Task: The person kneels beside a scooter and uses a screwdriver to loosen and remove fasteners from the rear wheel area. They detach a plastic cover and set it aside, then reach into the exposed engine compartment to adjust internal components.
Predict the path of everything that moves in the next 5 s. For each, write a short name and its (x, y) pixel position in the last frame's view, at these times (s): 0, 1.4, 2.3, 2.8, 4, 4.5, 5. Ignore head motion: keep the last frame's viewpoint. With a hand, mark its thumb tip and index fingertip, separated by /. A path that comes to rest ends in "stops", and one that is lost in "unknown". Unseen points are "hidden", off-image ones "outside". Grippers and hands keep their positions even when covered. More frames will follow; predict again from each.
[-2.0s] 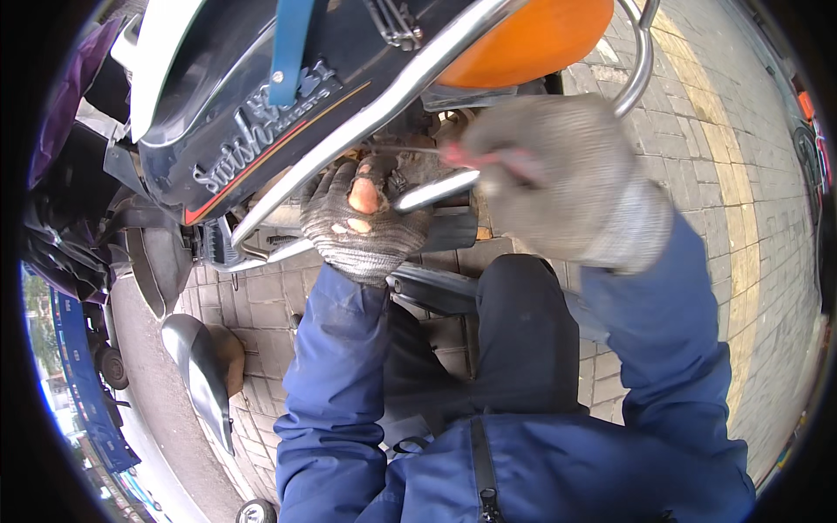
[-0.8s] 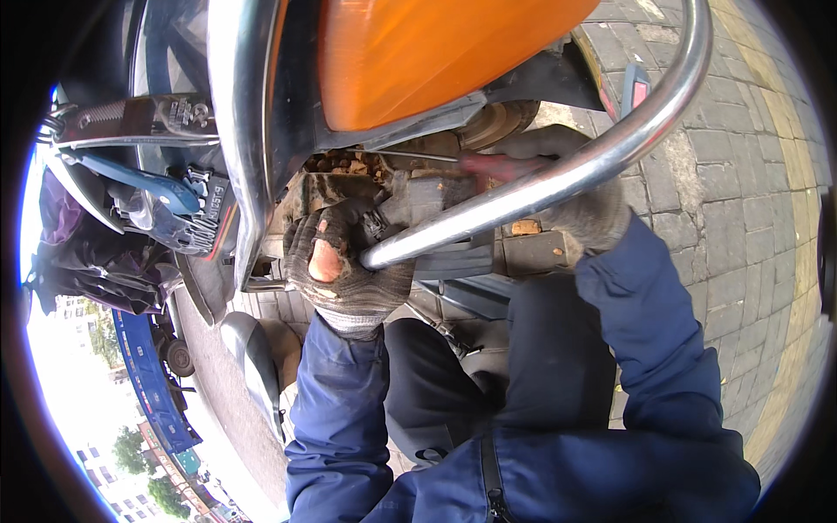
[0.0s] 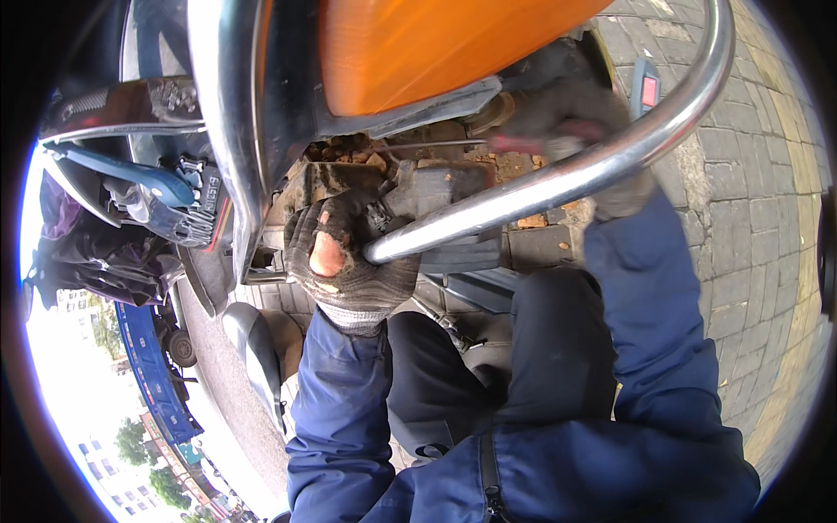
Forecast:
long red-handled screwdriver: (494, 143) (481, 166) (662, 197) (549, 283) (281, 287) (292, 255) (298, 252)
left hand: (405, 218)/(370, 193) (403, 217)/(377, 183) (413, 211)/(383, 193) (436, 215)/(393, 163) (437, 210)/(407, 171) (455, 232)/(403, 161) (438, 242)/(388, 178)
right hand: (558, 139)/(529, 123) (576, 201)/(554, 151) (761, 253)/(739, 206) (706, 480)/(763, 347) (284, 291)/(263, 272) (306, 267)/(291, 253) (313, 259)/(299, 244)

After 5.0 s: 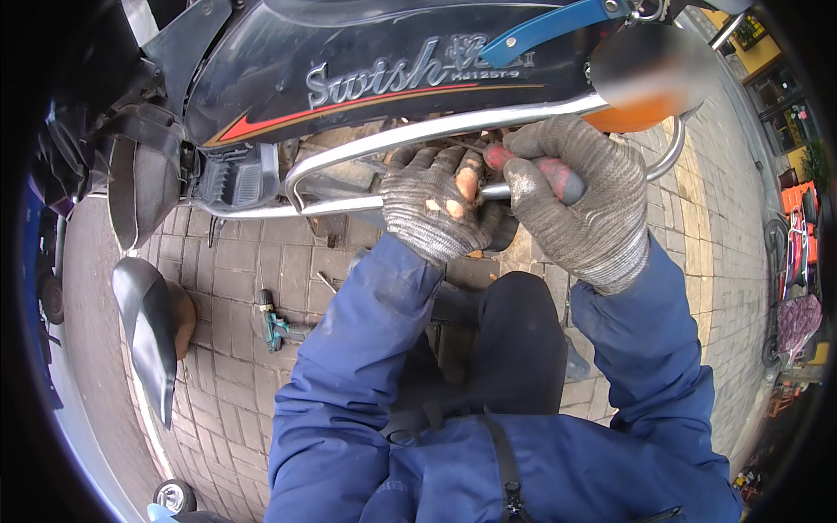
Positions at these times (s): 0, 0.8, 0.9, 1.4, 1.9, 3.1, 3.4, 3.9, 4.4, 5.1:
long red-handled screwdriver: (497, 156) (498, 146) (505, 147) (609, 189) (508, 150) (497, 150) (492, 147) (499, 145) (493, 152) (606, 198)
left hand: (494, 212)/(479, 155) (483, 204)/(477, 147) (482, 206)/(479, 150) (478, 200)/(480, 149) (468, 202)/(456, 159) (489, 196)/(468, 156) (467, 181)/(457, 149) (481, 182)/(456, 148) (480, 197)/(460, 149) (484, 190)/(481, 154)
right hand: (514, 164)/(514, 150) (501, 163)/(509, 150) (512, 162)/(518, 148) (650, 222)/(641, 198) (496, 172)/(506, 137) (481, 157)/(488, 137) (494, 161)/(497, 143) (493, 154)/(500, 139) (488, 151)/(499, 141) (664, 225)/(645, 205)

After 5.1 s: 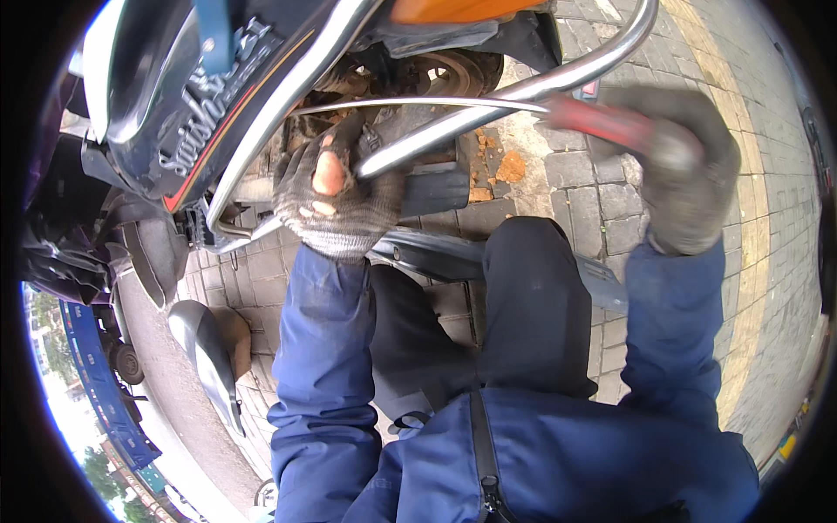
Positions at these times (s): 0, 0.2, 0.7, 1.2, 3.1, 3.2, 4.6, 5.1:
long red-handled screwdriver: (552, 112) (628, 194) (545, 178) (488, 172) hidden hidden (484, 182) (484, 189)
left hand: (397, 154)/(369, 119) (367, 163)/(355, 124) (374, 170)/(339, 130) (386, 167)/(344, 132) (373, 173)/(334, 132) (374, 174)/(334, 133) (375, 171)/(334, 128) (369, 166)/(336, 127)
right hand: (657, 135)/(624, 106) (716, 221)/(694, 209) (567, 171)/(553, 171) (499, 177)/(489, 167) (482, 187)/(476, 182) (485, 186)/(479, 181) (488, 190)/(486, 187) (494, 200)/(495, 200)

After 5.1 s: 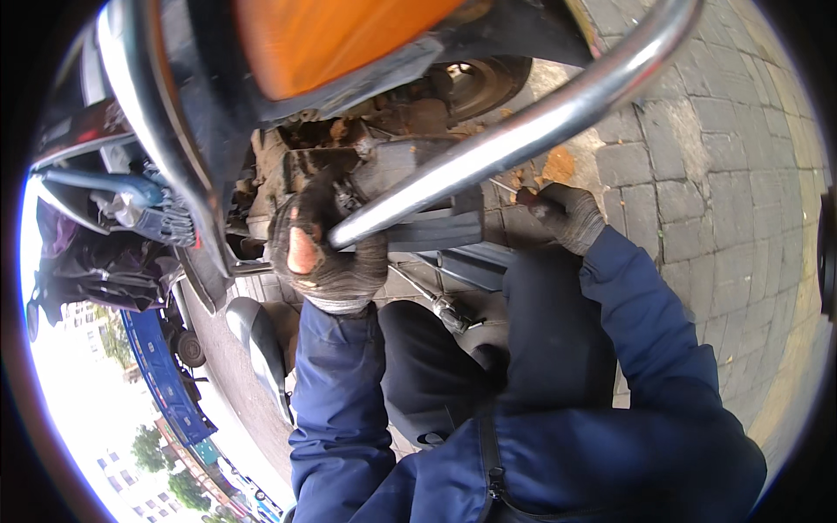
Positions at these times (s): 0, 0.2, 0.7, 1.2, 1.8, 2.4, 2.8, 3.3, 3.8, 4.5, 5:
long red-handled screwdriver: (523, 196) (576, 203) (603, 166) (555, 177) (557, 169) (597, 174) (595, 176) (455, 136) (421, 128) (435, 126) (491, 113)
left hand: (363, 210)/(325, 169) (351, 210)/(318, 172) (354, 210)/(329, 173) (360, 208)/(335, 168) (361, 205)/(333, 167) (356, 204)/(334, 169) (374, 204)/(329, 171) (369, 200)/(337, 170) (368, 197)/(337, 167) (369, 191)/(345, 162) (372, 189)/(345, 164)
right hand: (534, 210)/(536, 208) (598, 228)/(603, 230) (618, 182)/(631, 194) (563, 181)/(583, 195) (558, 173)/(574, 186) (591, 172)/(608, 189) (628, 202)/(627, 203) (503, 145)/(518, 139) (526, 159)/(539, 151) (542, 152)/(544, 148) (569, 135)/(563, 121)

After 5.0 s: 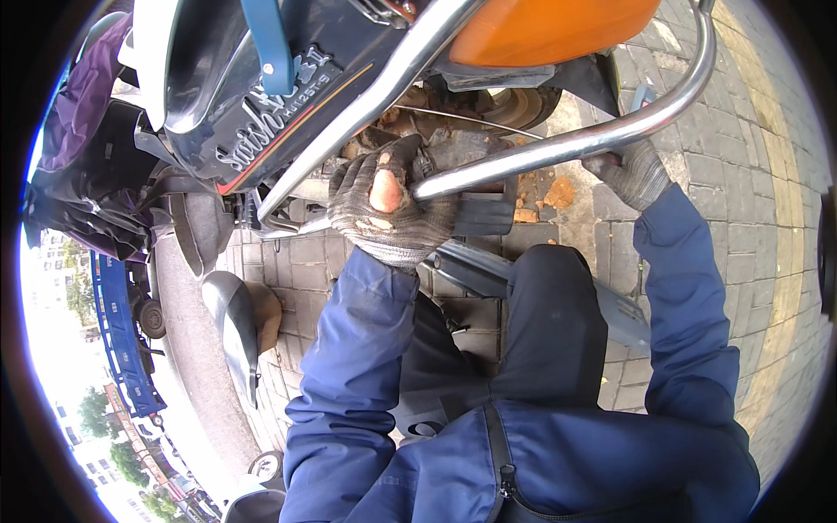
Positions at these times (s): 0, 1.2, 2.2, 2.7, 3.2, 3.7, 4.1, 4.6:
left hand: (435, 167)/(420, 139) (447, 178)/(420, 139) (435, 167)/(419, 139) (432, 167)/(418, 138) (441, 170)/(422, 137) (448, 172)/(418, 138) stops
right hand: (583, 163)/(581, 152) (555, 141)/(545, 131) (574, 166)/(568, 150) (570, 161)/(572, 150) (558, 157)/(561, 147) (550, 146)/(558, 140) (549, 154)/(550, 142) (561, 159)/(566, 147)

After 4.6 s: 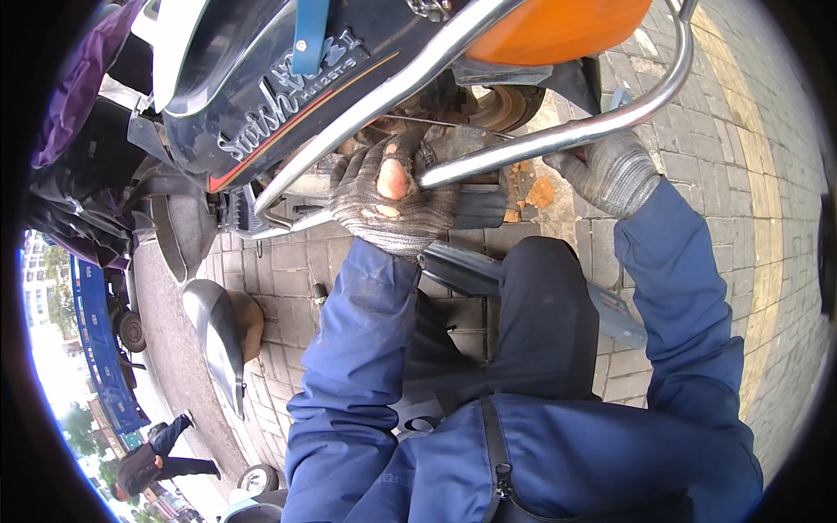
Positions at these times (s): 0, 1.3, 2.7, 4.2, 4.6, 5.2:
long red-handled screwdriver: (500, 136) (536, 166) (444, 134) (444, 129) (416, 136) (404, 131)
right hand: (549, 154)/(553, 144) (587, 194)/(559, 148) (466, 138)/(463, 126) (467, 147)/(462, 131) (440, 165)/(442, 145) (432, 152)/(437, 136)

